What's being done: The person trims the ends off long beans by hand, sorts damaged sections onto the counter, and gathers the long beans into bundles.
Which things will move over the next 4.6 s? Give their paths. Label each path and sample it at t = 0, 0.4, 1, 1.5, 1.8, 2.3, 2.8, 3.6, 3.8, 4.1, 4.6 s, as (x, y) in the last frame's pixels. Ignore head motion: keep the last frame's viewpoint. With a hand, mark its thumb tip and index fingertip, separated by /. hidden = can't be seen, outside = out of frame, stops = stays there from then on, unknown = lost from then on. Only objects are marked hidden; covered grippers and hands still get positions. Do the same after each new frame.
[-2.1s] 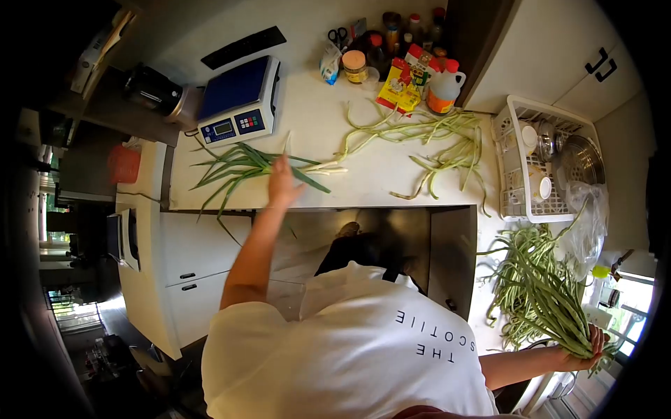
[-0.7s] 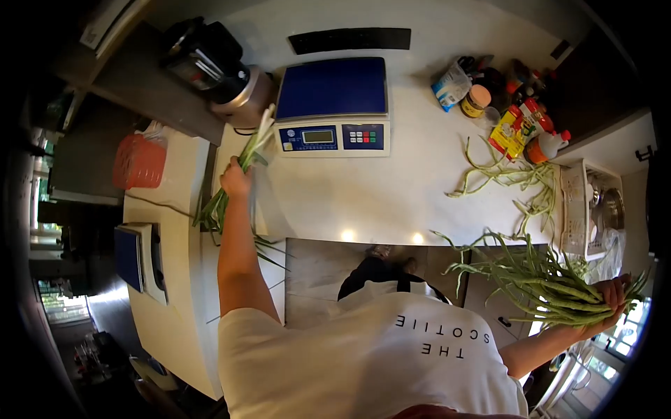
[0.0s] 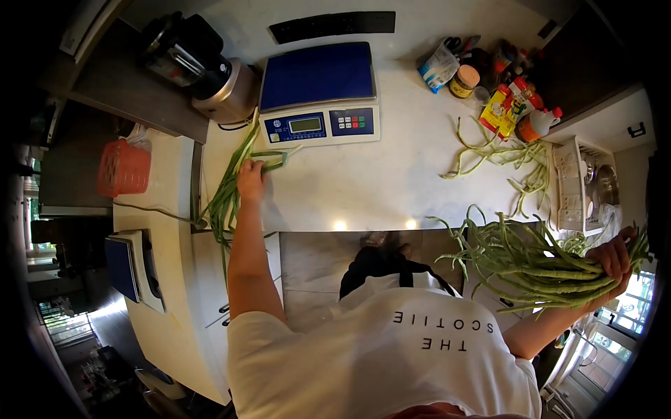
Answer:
large bundle of green long beans: (545, 269) (537, 268) (513, 243) (358, 169) (352, 182) (368, 175) (353, 179) (381, 170) stops
left hand: (266, 176)/(261, 163) (260, 184)/(256, 177) (394, 232)/(431, 191) (306, 208)/(304, 177) (310, 204)/(306, 178) (360, 176)/(350, 159) (407, 167)/(404, 141) (524, 200)/(527, 189) (535, 198)/(540, 181) (525, 179)/(533, 169) (527, 158)/(527, 142)
right hand: (625, 269)/(633, 229) (621, 262)/(626, 220) (595, 162)/(559, 86) (412, 125)/(405, 128) (403, 145)/(395, 145) (422, 159)/(415, 160) (434, 167)/(424, 165) (542, 224)/(539, 220) (553, 217)/(555, 214) (534, 200)/(542, 188) (545, 183)/(547, 184)

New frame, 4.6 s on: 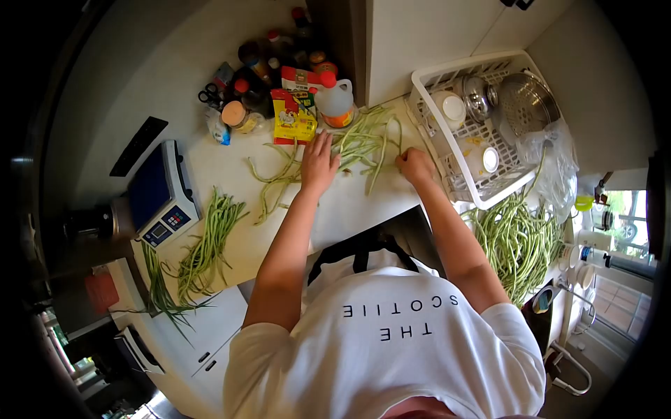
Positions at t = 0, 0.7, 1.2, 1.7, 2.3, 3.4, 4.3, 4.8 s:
small handful of damaged long beans: hidden hidden hidden hidden (374, 182) (438, 174) stops
single green long bean: hidden hidden hidden hidden (338, 179) hidden (231, 196) hidden
left hand: (336, 155)/(327, 135) (318, 158)/(329, 165) (243, 190)/(251, 188) (330, 165)/(324, 164) (341, 170)/(341, 175) (382, 193)/(378, 191) (225, 210)/(224, 205) (197, 242)/(191, 232)
right hand: (398, 159)/(407, 154) (351, 209)/(347, 210) (359, 196)/(351, 201) (373, 192)/(372, 192) (370, 200)/(371, 207) (445, 151)/(430, 153) (436, 153)/(426, 160) (432, 151)/(424, 159)

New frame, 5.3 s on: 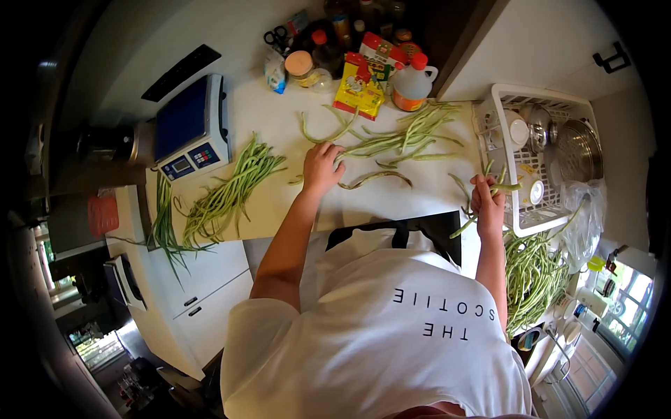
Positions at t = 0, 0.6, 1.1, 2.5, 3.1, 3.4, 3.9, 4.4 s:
loose bunch of pale long beans: (413, 132) (413, 132) (413, 132) (413, 132) (413, 132) (413, 132) (424, 144) (433, 129)
small handful of damaged long beans: (482, 193) (478, 191) (476, 179) (517, 208) (503, 198) (500, 186) (508, 196) (482, 175)
browned long bean: (375, 174) (385, 179) (436, 180) (491, 232) (474, 234) (467, 219) (477, 227) (457, 212)
left hand: (345, 161)/(341, 154) (404, 184)/(405, 179) (442, 162)/(446, 160) (412, 167)/(407, 163) (449, 169)/(442, 166) (474, 198)/(473, 189) (418, 154)/(417, 137) (435, 139)/(433, 144)
right hand: (482, 176)/(475, 183) (470, 195)/(476, 195) (454, 173)/(455, 177) (509, 192)/(506, 206) (488, 189)/(484, 196) (489, 174)/(484, 179) (501, 184)/(494, 195) (468, 161)/(460, 158)

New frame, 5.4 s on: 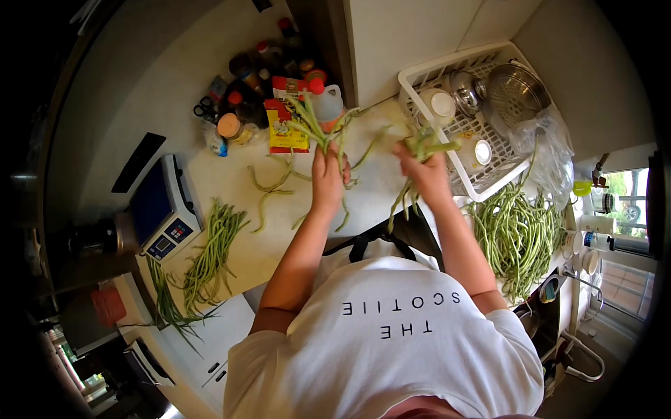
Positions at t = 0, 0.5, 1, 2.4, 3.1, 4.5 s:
loose bunch of pale long beans: (325, 140) (356, 143) (338, 151) (398, 130) (410, 134) (468, 149)
small handful of damaged long beans: (421, 151) (404, 149) (444, 142) (414, 142) (420, 144) (478, 154)
browned long bean: (409, 199) (395, 210) (402, 210) (384, 206) (393, 201) (439, 198)
left hand: (333, 144)/(341, 147) (370, 159)/(373, 162) (336, 144)/(346, 146) (380, 159)/(381, 138) (352, 142)/(362, 133) (280, 200)/(276, 192)
right hand: (394, 151)/(396, 152) (388, 142)/(388, 154) (431, 132)/(431, 152) (386, 141)/(387, 141) (393, 151)/(393, 146) (493, 131)/(481, 134)

